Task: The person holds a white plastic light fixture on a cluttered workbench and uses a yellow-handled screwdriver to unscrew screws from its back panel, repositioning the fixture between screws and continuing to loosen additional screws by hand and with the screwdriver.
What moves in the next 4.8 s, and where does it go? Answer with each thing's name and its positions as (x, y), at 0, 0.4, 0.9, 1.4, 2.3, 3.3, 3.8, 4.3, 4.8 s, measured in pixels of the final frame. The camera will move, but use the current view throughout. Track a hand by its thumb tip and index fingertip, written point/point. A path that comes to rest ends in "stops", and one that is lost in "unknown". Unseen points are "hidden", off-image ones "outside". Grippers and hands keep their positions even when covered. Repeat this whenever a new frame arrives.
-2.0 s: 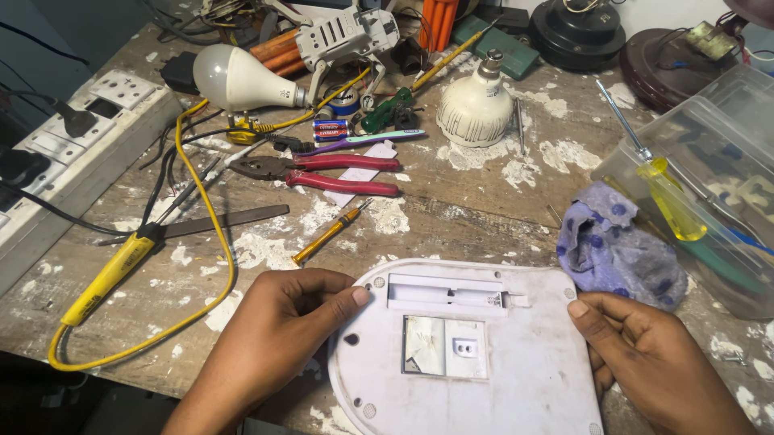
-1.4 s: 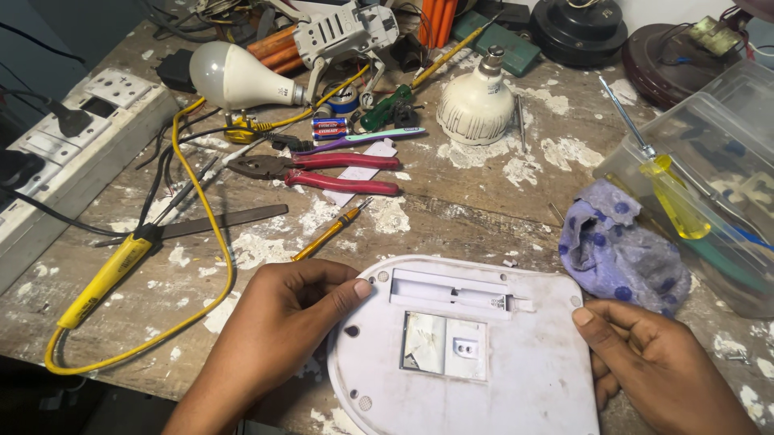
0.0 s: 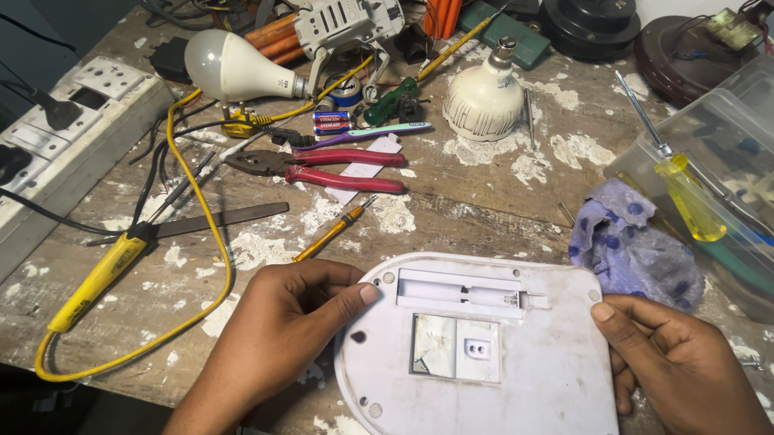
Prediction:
white plastic light fixture: (478, 350) (478, 352) (481, 355) (480, 354) (488, 358) (493, 368) (494, 370) stops
left hand: (371, 296)/(370, 290) (369, 292)/(361, 292) (370, 296)/(357, 291) (363, 297)/(356, 293) (370, 311)/(347, 291) (374, 323)/(346, 289) (372, 329)/(341, 283) (373, 318)/(343, 285) (372, 324)/(337, 279)
right hand: (601, 317)/(596, 321) (610, 320)/(607, 327) (613, 322)/(610, 328) (617, 317)/(616, 327) (624, 325)/(611, 326) (623, 359)/(619, 332) (619, 390)/(634, 334) (620, 398)/(622, 332) (626, 389)/(633, 327)

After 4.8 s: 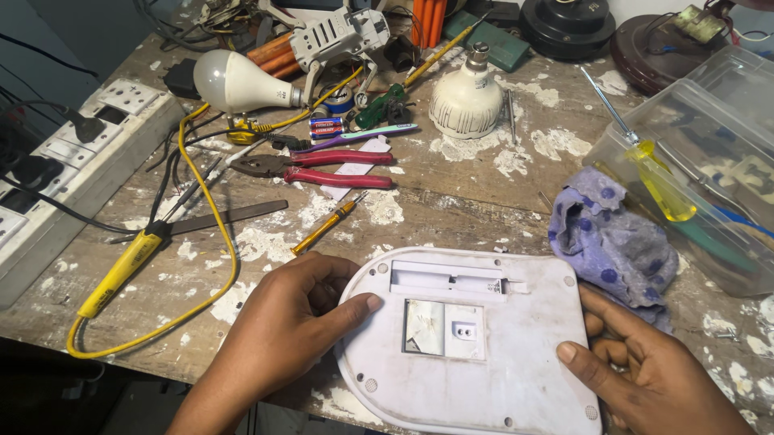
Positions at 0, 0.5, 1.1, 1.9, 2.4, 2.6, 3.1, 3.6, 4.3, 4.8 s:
small metal screw: (724, 336) (724, 336) (724, 336) (724, 336) (724, 336) (724, 336) (724, 336) (724, 336) (675, 321) hidden
left hand: (378, 302)/(354, 277) (376, 301)/(357, 281) (371, 298)/(357, 278) (370, 298)/(354, 268) (409, 338)/(393, 257) (404, 334)/(403, 280) (421, 378)/(400, 279) (423, 372)/(409, 272) (443, 384)/(415, 284) (444, 382)/(416, 283)
right hand: (564, 346)/(577, 304) (576, 356)/(586, 313) (571, 364)/(584, 315) (562, 362)/(586, 294) (538, 366)/(521, 323) (536, 364)/(519, 321) (536, 368)/(525, 319) (705, 329)/(709, 310) (675, 332)/(684, 314) (695, 336)/(697, 312)

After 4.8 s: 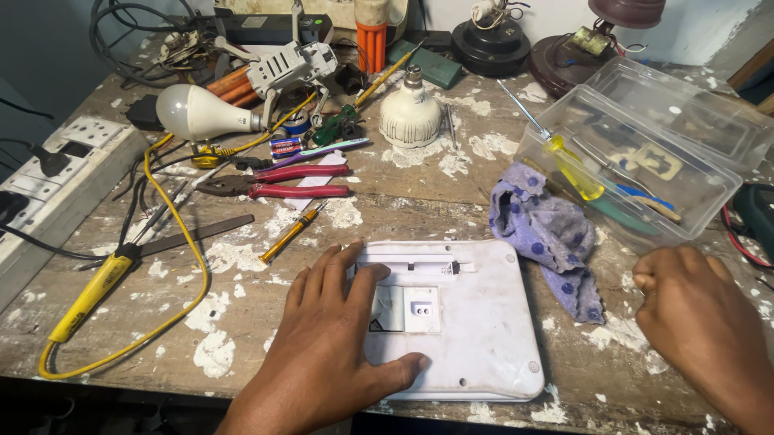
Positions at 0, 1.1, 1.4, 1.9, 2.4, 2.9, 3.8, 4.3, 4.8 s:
left hand: (414, 367)/(378, 269) (416, 366)/(361, 264) (418, 367)/(361, 265) (417, 370)/(365, 268) (415, 372)/(359, 268) (397, 338)/(336, 251) (370, 316)/(312, 289) (370, 316)/(312, 274) (369, 318)/(311, 295)
right hand: (650, 296)/(648, 273) (434, 312)/(423, 302) (435, 314)/(429, 301) (441, 326)/(427, 308) (443, 324)/(420, 310) (445, 317)/(437, 305) (443, 319)/(441, 307) (421, 305)/(429, 294) (437, 307)/(432, 296)

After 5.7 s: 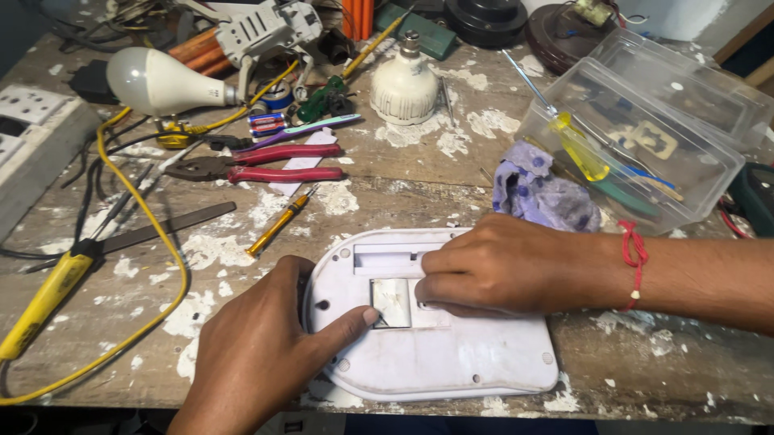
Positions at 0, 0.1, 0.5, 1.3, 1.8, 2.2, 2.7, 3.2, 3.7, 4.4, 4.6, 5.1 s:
small metal screw: hidden hidden hidden hidden hidden hidden (467, 302) (442, 295) hidden hidden hidden hidden
left hand: (370, 319)/(302, 298) (371, 321)/(303, 295) (375, 318)/(302, 297) (377, 316)/(304, 301) (376, 318)/(307, 301) (376, 315)/(304, 295) (372, 321)/(314, 267) (379, 323)/(324, 267) (377, 321)/(324, 264) (376, 320)/(320, 269) stops
right hand: (448, 301)/(437, 291) (439, 303)/(432, 291) (441, 300)/(431, 287) (458, 309)/(452, 297) (452, 324)/(448, 303) (479, 324)/(479, 307) (478, 314)/(484, 301) (459, 303)/(445, 288) (462, 312)/(436, 295) (450, 310)/(432, 292) (446, 308)/(432, 290) (439, 304)/(436, 287)

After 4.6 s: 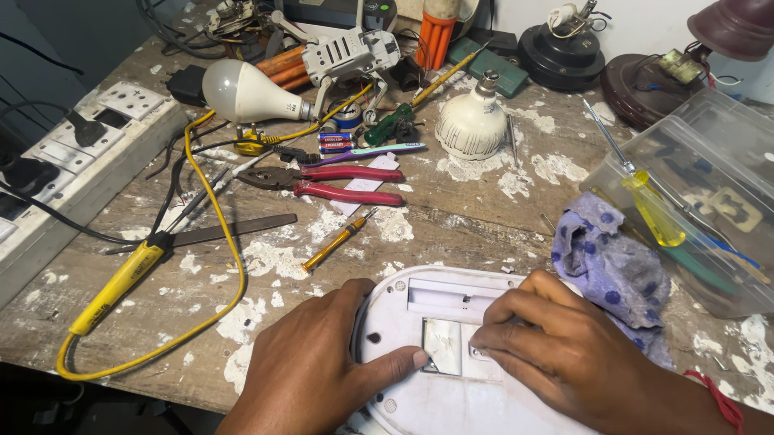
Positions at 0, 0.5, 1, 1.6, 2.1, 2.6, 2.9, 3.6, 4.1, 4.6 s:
yellow-handled screwdriver: (642, 192) (642, 192) (642, 192) (642, 192) (642, 192) (632, 188) (630, 178) (688, 182) (600, 226) (539, 251)
right hand: (492, 363)/(480, 342) (486, 358)/(485, 340) (496, 367)/(493, 349) (485, 361)/(486, 343) (513, 329)/(521, 310) (639, 185)/(635, 177) (631, 186)/(629, 189) (719, 170)/(761, 131) (650, 207)/(645, 125) (572, 238)/(572, 161)

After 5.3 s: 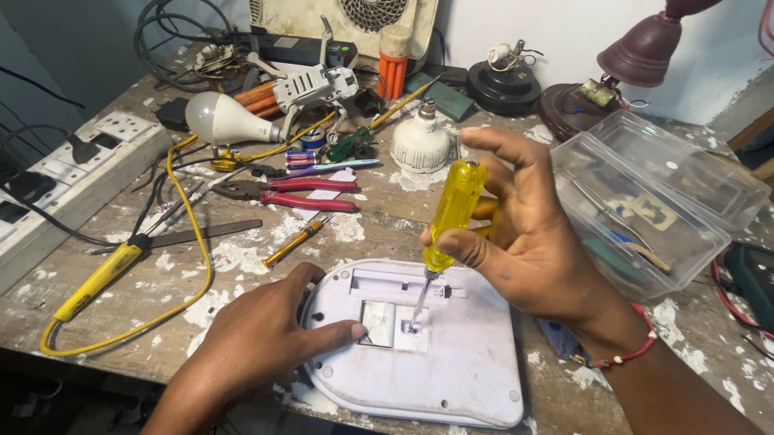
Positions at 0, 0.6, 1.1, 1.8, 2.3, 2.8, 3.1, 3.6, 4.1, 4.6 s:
yellow-handled screwdriver: (443, 242) (455, 262) (449, 262) (462, 259) (465, 266) (445, 266) (447, 271) (438, 268) (444, 271) (447, 264)
right hand: (446, 243)/(462, 152) (476, 253)/(458, 186) (486, 235)/(465, 184) (456, 223)/(454, 180) (475, 221)/(488, 185) (471, 227)/(466, 181) (490, 232)/(491, 195) (475, 232)/(463, 189) (465, 245)/(486, 198) (452, 245)/(459, 190)

